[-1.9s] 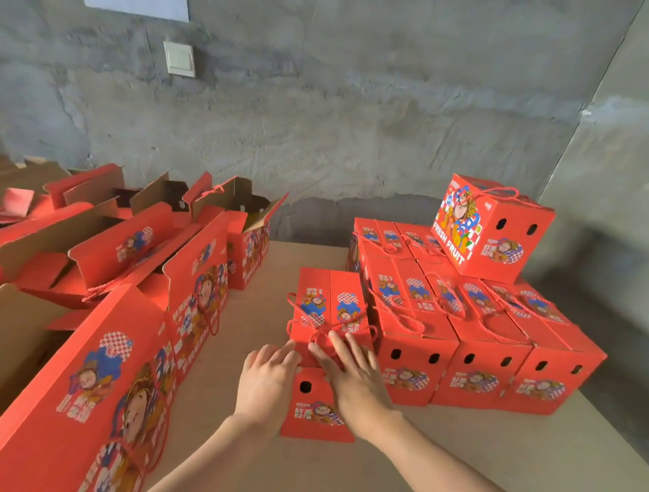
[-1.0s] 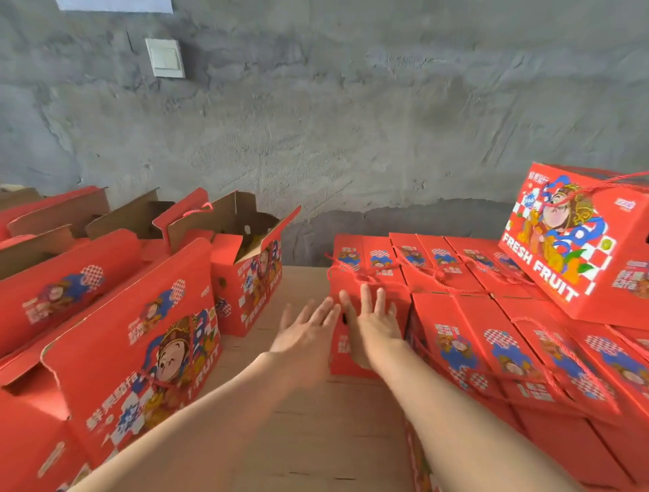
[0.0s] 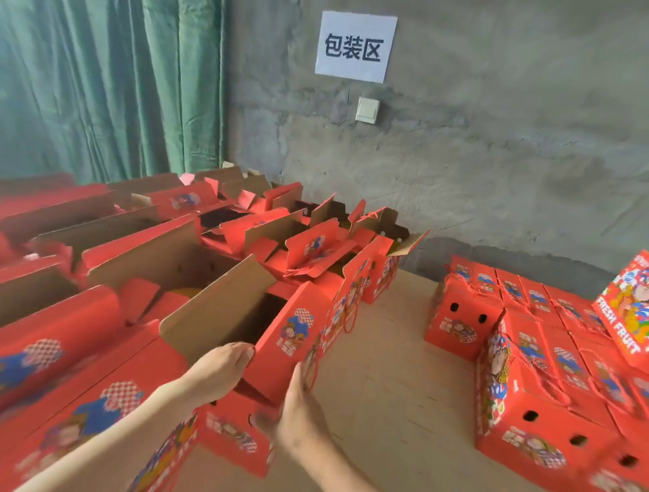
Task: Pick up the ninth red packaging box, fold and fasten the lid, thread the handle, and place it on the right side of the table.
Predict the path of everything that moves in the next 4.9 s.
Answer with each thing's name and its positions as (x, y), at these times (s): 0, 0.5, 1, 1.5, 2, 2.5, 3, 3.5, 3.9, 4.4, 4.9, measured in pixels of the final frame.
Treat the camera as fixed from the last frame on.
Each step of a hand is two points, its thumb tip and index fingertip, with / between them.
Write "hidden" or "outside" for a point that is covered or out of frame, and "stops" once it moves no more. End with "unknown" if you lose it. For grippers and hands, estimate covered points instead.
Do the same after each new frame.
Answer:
red fruit gift box: (248, 375) (265, 367) (351, 478) outside outside outside outside outside outside stops
left hand: (249, 341)/(253, 340) (175, 326)/(159, 302) (246, 353)/(257, 350) (344, 468)/(362, 441) outside/(370, 458) (350, 466)/(377, 470) outside outside outside outside outside/(358, 468)
right hand: (255, 405)/(299, 354) (286, 388)/(286, 396) outside outside outside outside outside outside outside outside outside

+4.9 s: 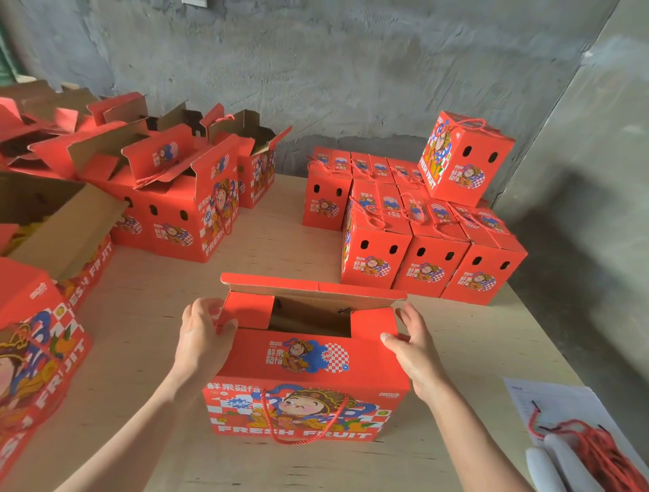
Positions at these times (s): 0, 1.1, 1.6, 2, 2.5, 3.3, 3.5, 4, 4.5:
red fruit gift box: (307, 365) (306, 370) (306, 370) (306, 369) (304, 369) (344, 373) (346, 373) (353, 381) (344, 377)
left hand: (231, 317)/(221, 301) (289, 333)/(282, 287) (281, 326)/(286, 280) (280, 310)/(285, 280) (279, 312)/(286, 281) (301, 315)/(289, 312) (288, 347)/(288, 400) (301, 289)/(316, 289) (294, 374)/(288, 380)
right hand: (381, 333)/(402, 300) (375, 351)/(380, 306) (374, 328)/(363, 305) (374, 328)/(361, 310) (351, 337)/(332, 316) (389, 377)/(396, 374) (401, 370)/(373, 397) (352, 280)/(342, 295) (324, 317)/(311, 325)

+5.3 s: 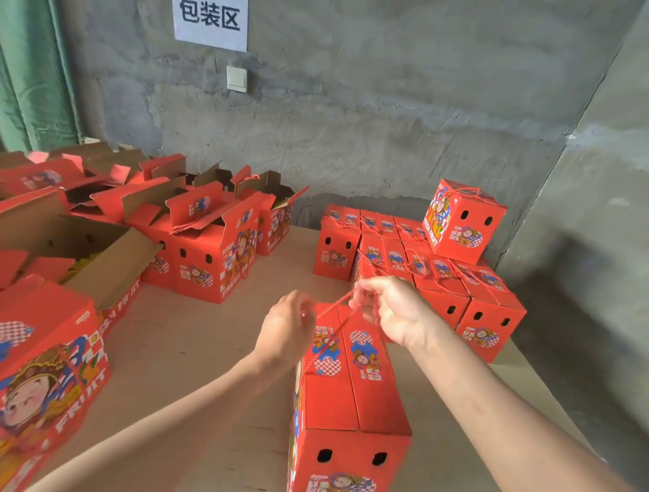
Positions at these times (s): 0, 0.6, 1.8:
red fruit gift box: (347, 406) (354, 358) (424, 209)
left hand: (304, 307)/(312, 301) (335, 313)/(333, 295) (405, 237)/(409, 215)
right hand: (356, 283)/(355, 286) (365, 234)/(363, 234) (413, 218)/(419, 195)

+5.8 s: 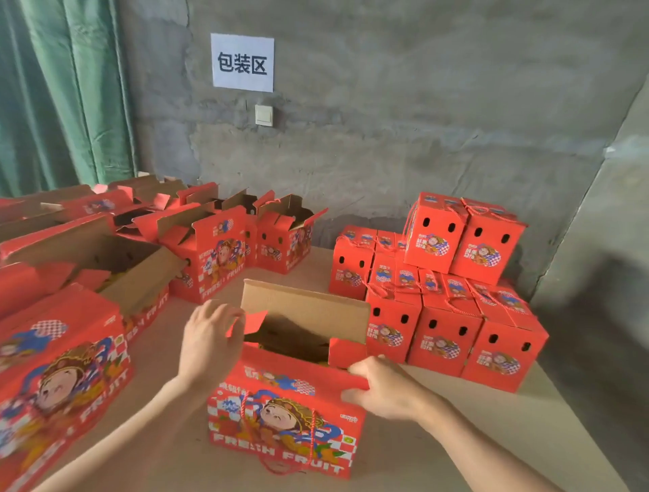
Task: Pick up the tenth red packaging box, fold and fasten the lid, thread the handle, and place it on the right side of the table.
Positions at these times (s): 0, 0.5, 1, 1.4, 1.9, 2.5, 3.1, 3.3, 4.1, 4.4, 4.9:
red fruit gift box: (292, 385) (301, 401) (299, 399) (299, 407) (301, 411) (302, 411) (302, 413) (303, 412) (307, 420) stops
right hand: (338, 391)/(341, 388) (395, 401)/(369, 382) (376, 404)/(367, 388) (383, 377)/(375, 374) (387, 385)/(380, 388) (383, 385)/(383, 383) (376, 389)/(386, 355) (373, 394)/(382, 358) (375, 392)/(369, 359) (373, 394)/(370, 359) (363, 384)/(355, 357)

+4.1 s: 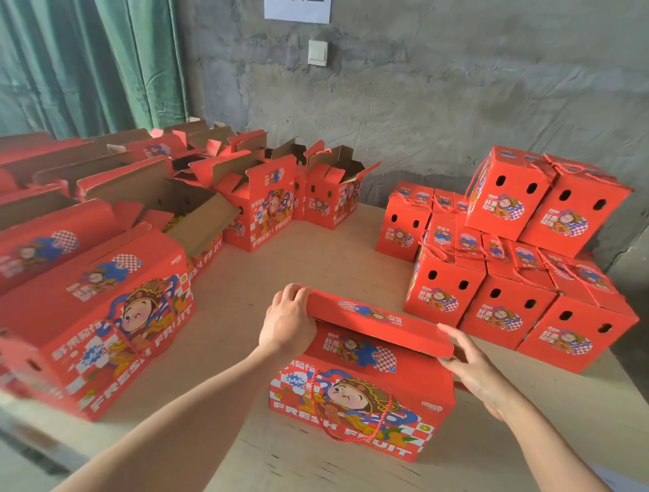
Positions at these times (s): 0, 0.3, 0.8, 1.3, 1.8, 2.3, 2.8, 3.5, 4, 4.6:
red fruit gift box: (363, 373) (360, 373) (359, 372) (357, 371) (354, 365) (354, 364) (356, 364) (352, 353) stops
left hand: (304, 310)/(311, 288) (342, 324)/(327, 298) (346, 328)/(337, 293) (342, 325)/(344, 289) (343, 320)/(346, 287) (345, 321)/(350, 287) (324, 319)/(339, 290) (320, 316)/(344, 293) (327, 308)/(349, 288) (368, 348)/(360, 332)
right hand: (435, 356)/(431, 322) (433, 358)/(431, 322) (423, 346)/(415, 318) (426, 347)/(414, 317) (364, 327)/(354, 301) (367, 330)/(356, 303) (377, 335)/(363, 309) (422, 351)/(402, 316) (412, 341)/(399, 311) (398, 339)/(382, 317)

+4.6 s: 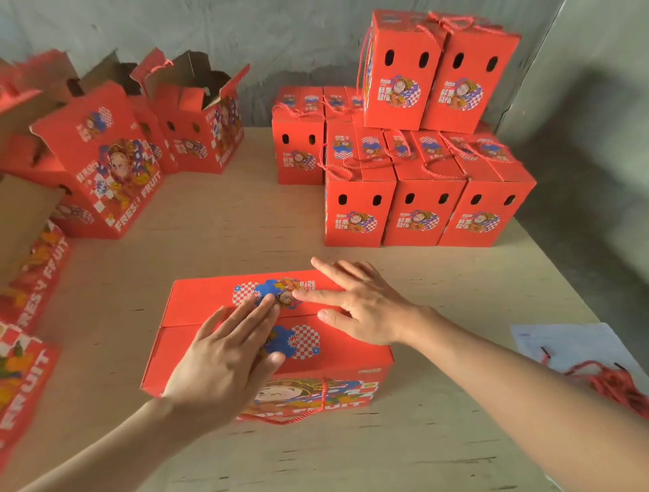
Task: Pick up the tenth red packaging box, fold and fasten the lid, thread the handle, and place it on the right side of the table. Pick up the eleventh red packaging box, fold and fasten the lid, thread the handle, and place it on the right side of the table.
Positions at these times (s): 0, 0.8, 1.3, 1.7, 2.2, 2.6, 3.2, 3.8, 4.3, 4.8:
red fruit gift box: (269, 345) (286, 371) (285, 373) (255, 433) (253, 389) (250, 340) (157, 328) (219, 77) (323, 42) (337, 55)
left hand: (281, 344)/(271, 315) (231, 313)/(233, 343) (240, 352)/(245, 346) (250, 216)/(271, 199) (246, 289)/(264, 302) (277, 314)/(256, 265) (261, 303)/(234, 243) (276, 114)/(268, 59) (314, 79)/(310, 33) (311, 104)/(318, 59)
right hand: (318, 307)/(293, 287) (362, 332)/(363, 374) (315, 251)/(304, 266) (235, 277)/(218, 266) (233, 173)/(233, 172) (244, 188)/(240, 174) (226, 116)/(220, 113) outside outside (335, 68)/(319, 30)

